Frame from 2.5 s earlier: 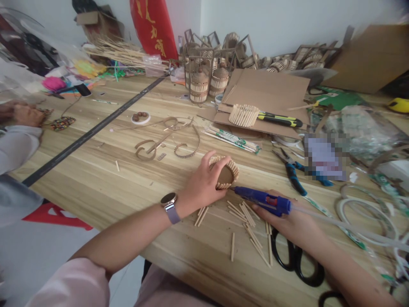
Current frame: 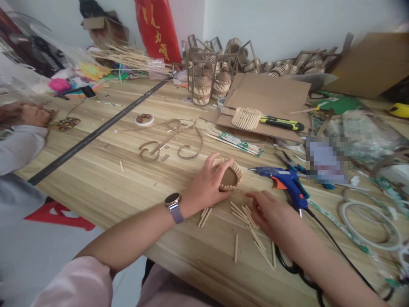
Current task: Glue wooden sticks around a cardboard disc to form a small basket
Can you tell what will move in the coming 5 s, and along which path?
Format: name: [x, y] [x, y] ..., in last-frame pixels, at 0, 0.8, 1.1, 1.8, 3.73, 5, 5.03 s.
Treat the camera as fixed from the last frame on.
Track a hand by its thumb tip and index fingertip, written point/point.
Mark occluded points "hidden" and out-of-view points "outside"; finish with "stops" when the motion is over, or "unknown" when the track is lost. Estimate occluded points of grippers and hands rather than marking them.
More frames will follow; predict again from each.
blue hot glue gun: [286, 180] [286, 180] [286, 180] [286, 180] [316, 174] [271, 200] [271, 200]
right hand: [255, 204]/[246, 200] [239, 185]/[235, 188] [237, 184]/[235, 187] [237, 183]/[234, 186] [294, 184]/[296, 188] [257, 204]/[257, 204] [257, 204]/[257, 205]

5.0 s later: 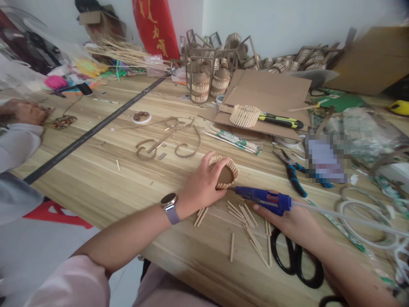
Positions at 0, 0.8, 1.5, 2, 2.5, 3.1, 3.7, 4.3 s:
blue hot glue gun: [268, 200] [267, 199] [268, 200] [294, 194] [282, 173] stops
right hand: [255, 203]/[254, 204] [255, 203]/[252, 201] [255, 203]/[254, 202] [271, 196]/[272, 195] [287, 184]/[286, 176] [251, 206]/[245, 205] unknown

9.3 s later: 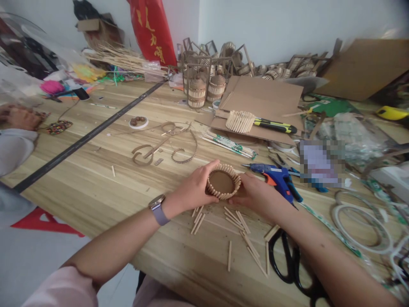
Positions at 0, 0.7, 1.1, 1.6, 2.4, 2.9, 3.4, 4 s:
round stick basket with cardboard base: [224, 182] [224, 168] stops
large black scissors: [289, 258] [289, 258] [289, 258] [289, 258] [313, 252] [325, 249] stops
pile of short wooden sticks: [240, 224] [240, 224] [250, 244] [239, 223] [230, 215] [226, 224] [223, 210] [227, 213]
left hand: [217, 201]/[220, 161] [218, 185]/[214, 156] [248, 282]/[258, 242] [239, 299]/[252, 249] [256, 248]/[264, 239] [236, 267]/[235, 210] [234, 236]/[239, 221] [234, 244]/[242, 225]
right hand: [231, 199]/[229, 182] [244, 181]/[243, 173] [276, 221]/[276, 233] [272, 217]/[275, 224] unknown

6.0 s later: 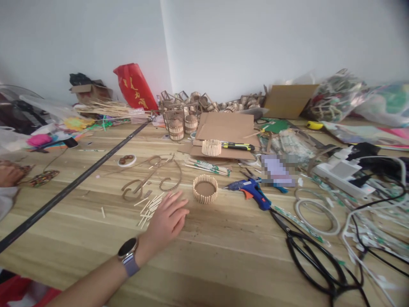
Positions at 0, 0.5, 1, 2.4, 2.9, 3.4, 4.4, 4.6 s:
smaller round stick basket: [212, 148] [212, 148] [211, 149] [193, 179] stops
left hand: [181, 213]/[188, 215] [187, 210]/[188, 222] [184, 213]/[193, 216] [196, 200]/[200, 195] [197, 209]/[201, 216] [195, 211]/[200, 217] [213, 237]/[209, 228] [207, 228]/[206, 230]

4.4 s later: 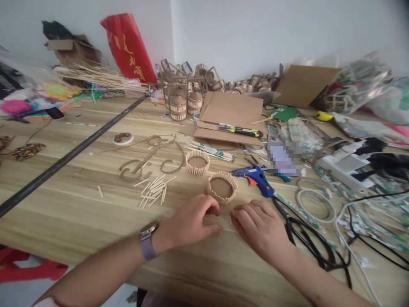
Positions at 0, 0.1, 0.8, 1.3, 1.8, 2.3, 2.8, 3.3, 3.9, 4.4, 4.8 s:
round stick basket with cardboard base: [222, 188] [222, 188] [222, 188] [220, 190] [217, 199] [216, 202] [212, 203] [213, 202] [217, 193] [217, 190] [217, 189]
brown paper strip: [227, 211] [223, 210] [237, 188] [234, 195] [232, 197] [224, 186] [228, 197] [228, 197] [232, 221] [225, 234] [227, 228]
left hand: [219, 221]/[215, 212] [211, 212]/[210, 214] [200, 187]/[201, 191] [208, 206]/[208, 171] [215, 222]/[214, 175] [215, 227]/[213, 176] [207, 223]/[210, 175] [207, 221]/[211, 178] [208, 205]/[214, 178] [215, 218]/[217, 222] [213, 211]/[213, 214]
right hand: [235, 212]/[234, 221] [236, 213]/[234, 220] [244, 192]/[238, 193] [233, 195]/[232, 200] [232, 195]/[229, 197] [225, 193]/[216, 190] [223, 199]/[218, 200] [223, 194]/[217, 196] [234, 175]/[226, 173] unknown

